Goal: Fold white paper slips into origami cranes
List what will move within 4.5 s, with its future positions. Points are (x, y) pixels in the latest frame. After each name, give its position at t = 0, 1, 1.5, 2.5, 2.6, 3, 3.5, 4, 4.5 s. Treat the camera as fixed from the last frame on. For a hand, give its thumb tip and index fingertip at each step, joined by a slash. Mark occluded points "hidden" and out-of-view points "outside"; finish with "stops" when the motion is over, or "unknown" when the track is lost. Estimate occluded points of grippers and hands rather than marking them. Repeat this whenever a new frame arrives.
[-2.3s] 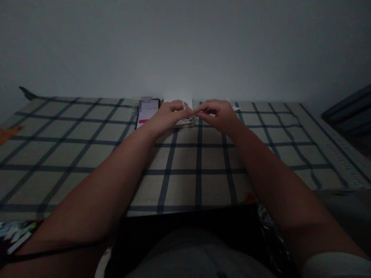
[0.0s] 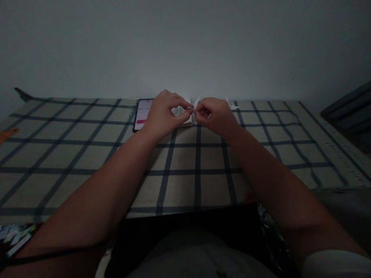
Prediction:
white origami crane: (193, 108) (193, 114) (193, 117) (194, 118) (194, 118) (193, 118) (191, 116) stops
left hand: (192, 113)/(192, 110) (192, 113)/(192, 111) (192, 119)/(196, 114) (191, 121)/(191, 121) (191, 121)/(191, 121) (191, 119)/(191, 119) (188, 118)/(188, 118) (189, 117)/(189, 111) (191, 116)/(192, 105)

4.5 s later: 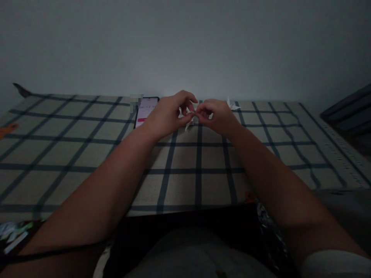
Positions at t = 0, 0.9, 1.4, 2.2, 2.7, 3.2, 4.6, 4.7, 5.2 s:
white origami crane: (192, 115) (193, 106) (194, 109) (193, 111) (193, 114) (194, 115) (192, 120) (194, 119) (194, 112)
left hand: (193, 115)/(195, 104) (188, 102)/(183, 81) (195, 110)/(195, 100) (194, 110)/(191, 109) (192, 111)/(192, 108) (195, 112)/(193, 109) (196, 120)/(195, 119) (196, 118)/(195, 115) (192, 105)/(189, 109)
right hand: (196, 116)/(197, 117) (196, 107)/(197, 108) (196, 108)/(199, 106) (195, 107)/(196, 110) (194, 105)/(198, 110) (194, 106)/(199, 112) (195, 118)/(199, 119) (195, 115)/(200, 118) (198, 107)/(203, 110)

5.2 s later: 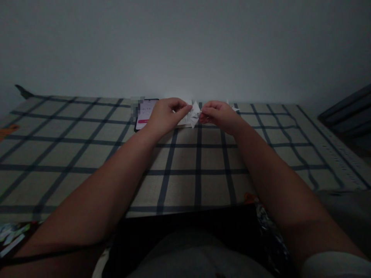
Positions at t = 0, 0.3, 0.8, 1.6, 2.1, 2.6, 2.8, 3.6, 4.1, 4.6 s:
left hand: (192, 108)/(189, 111) (191, 107)/(188, 109) (191, 107)/(191, 107) (197, 106)/(190, 115) (196, 109)/(189, 114) (196, 108)/(191, 113) (197, 108)/(190, 112) (186, 104)/(184, 102) (190, 109)/(189, 103) (189, 114)/(188, 105)
right hand: (198, 109)/(203, 112) (196, 107)/(201, 112) (194, 106)/(200, 111) (197, 103)/(201, 108) (197, 105)/(201, 110) (198, 103)/(201, 109) (196, 103)/(200, 109) (205, 108)/(203, 104) (203, 110)/(199, 106) (201, 109)/(201, 106)

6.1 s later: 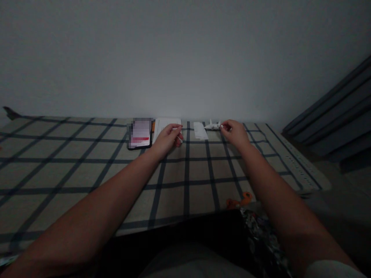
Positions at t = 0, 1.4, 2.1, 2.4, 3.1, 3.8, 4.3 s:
white printed paper slip: (168, 128) (168, 128) (168, 128) (173, 130) (173, 128) (176, 125) (178, 127)
left hand: (182, 127)/(182, 128) (181, 134)/(183, 131) (170, 131)/(173, 125) (171, 130)/(173, 125) (175, 137)/(175, 134) (176, 140)/(172, 137) (176, 137)/(169, 132)
right hand: (221, 128)/(220, 128) (219, 131)/(221, 133) (176, 138)/(176, 138) (178, 134)/(179, 136) (182, 134)/(180, 133) (182, 125)/(179, 127) (185, 124)/(184, 128)

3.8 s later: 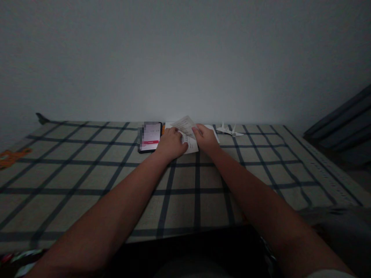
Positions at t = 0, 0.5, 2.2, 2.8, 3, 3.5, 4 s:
white printed paper slip: (186, 128) (188, 130) hidden (205, 124) (205, 123) (207, 120) (219, 111)
left hand: (186, 143)/(182, 139) (186, 140)/(179, 134) (188, 139)/(179, 129) (188, 138)/(178, 129) (186, 138)/(178, 129) (196, 144)/(186, 135) (194, 143)/(184, 134)

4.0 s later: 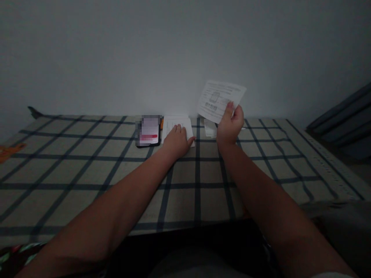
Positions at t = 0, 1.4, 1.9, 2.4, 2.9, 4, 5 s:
white printed paper slip: (220, 102) (185, 120) (186, 127) (185, 128) (186, 125) (186, 125) (188, 131)
left hand: (194, 137)/(183, 129) (190, 122)/(186, 118) (188, 124)/(184, 121) (186, 121)/(184, 120) (168, 110)/(184, 113) (185, 119)/(185, 117) (185, 120)/(184, 122)
right hand: (229, 104)/(218, 104) (188, 124)/(187, 126) (193, 119)/(193, 123) (192, 121)/(194, 125) (198, 116)/(199, 120) (189, 127)/(189, 130) (190, 125)/(191, 126)

